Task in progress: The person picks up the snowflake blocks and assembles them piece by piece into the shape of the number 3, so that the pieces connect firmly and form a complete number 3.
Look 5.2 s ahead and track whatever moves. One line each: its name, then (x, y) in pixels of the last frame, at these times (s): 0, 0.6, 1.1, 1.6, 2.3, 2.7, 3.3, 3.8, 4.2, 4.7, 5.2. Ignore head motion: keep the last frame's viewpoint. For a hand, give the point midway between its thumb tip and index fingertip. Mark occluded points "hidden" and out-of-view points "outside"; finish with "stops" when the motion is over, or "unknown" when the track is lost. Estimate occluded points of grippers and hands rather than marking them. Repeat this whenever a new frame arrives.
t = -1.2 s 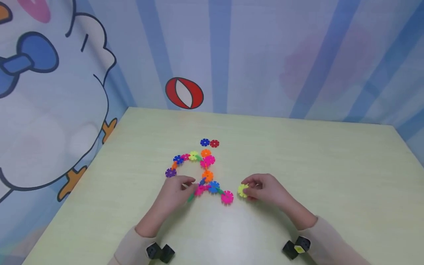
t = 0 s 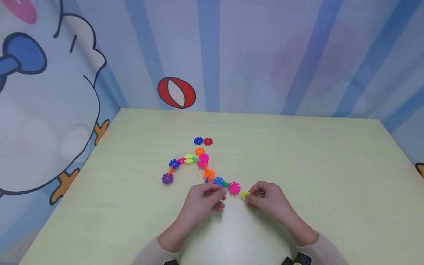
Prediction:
multicolored snowflake block chain: (209, 174) (210, 174) (209, 175) (209, 174) (207, 177) (207, 177) (206, 176) (200, 174) (196, 175) stops
yellow snowflake block: (244, 195) (242, 195) (240, 193) (240, 194) (238, 192) (238, 191) (239, 187) (233, 181) (232, 179) stops
left hand: (224, 185) (230, 188) (233, 187) (234, 187) (233, 187) (233, 187) (220, 182) (205, 185) stops
right hand: (244, 192) (243, 193) (240, 193) (239, 194) (238, 193) (238, 192) (238, 187) (233, 181) (228, 169) (208, 150) (204, 153)

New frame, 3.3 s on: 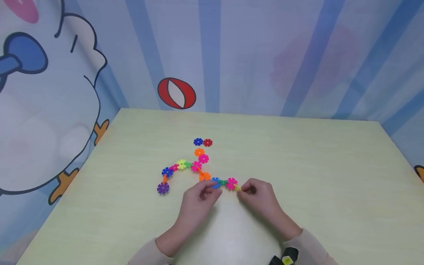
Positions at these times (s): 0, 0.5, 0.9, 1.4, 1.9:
multicolored snowflake block chain: (205, 177) (199, 175) (195, 176) stops
yellow snowflake block: (238, 188) (232, 182) (231, 180) stops
left hand: (219, 183) (204, 186) stops
right hand: (237, 188) (232, 182) (228, 170) (208, 151) (203, 154)

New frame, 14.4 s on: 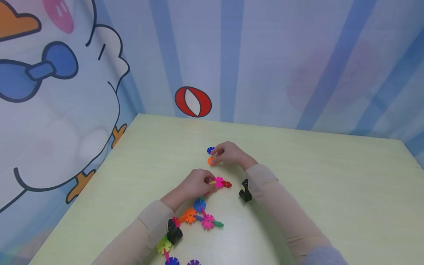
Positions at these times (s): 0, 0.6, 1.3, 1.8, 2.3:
orange snowflake block: (211, 161) (214, 160) (231, 165) (240, 174) (240, 184)
left hand: (216, 180) (216, 180) (217, 179) (216, 176) (226, 177)
right hand: (211, 157) (213, 159) (230, 161) (239, 169) (240, 178)

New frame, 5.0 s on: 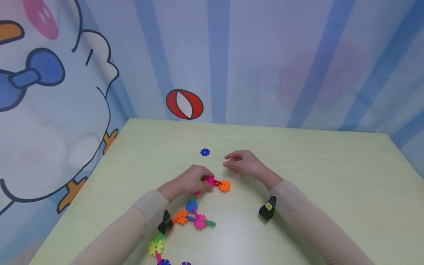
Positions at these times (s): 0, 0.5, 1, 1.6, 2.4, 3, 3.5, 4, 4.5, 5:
dark blue snowflake block: (205, 152) (205, 152) (204, 152) (205, 151) (216, 156) (232, 176) (233, 182) (231, 184) stops
right hand: (223, 159) (209, 145) (204, 148) (203, 150) (215, 152) (230, 171) (233, 180) (232, 181) (230, 183) (228, 185)

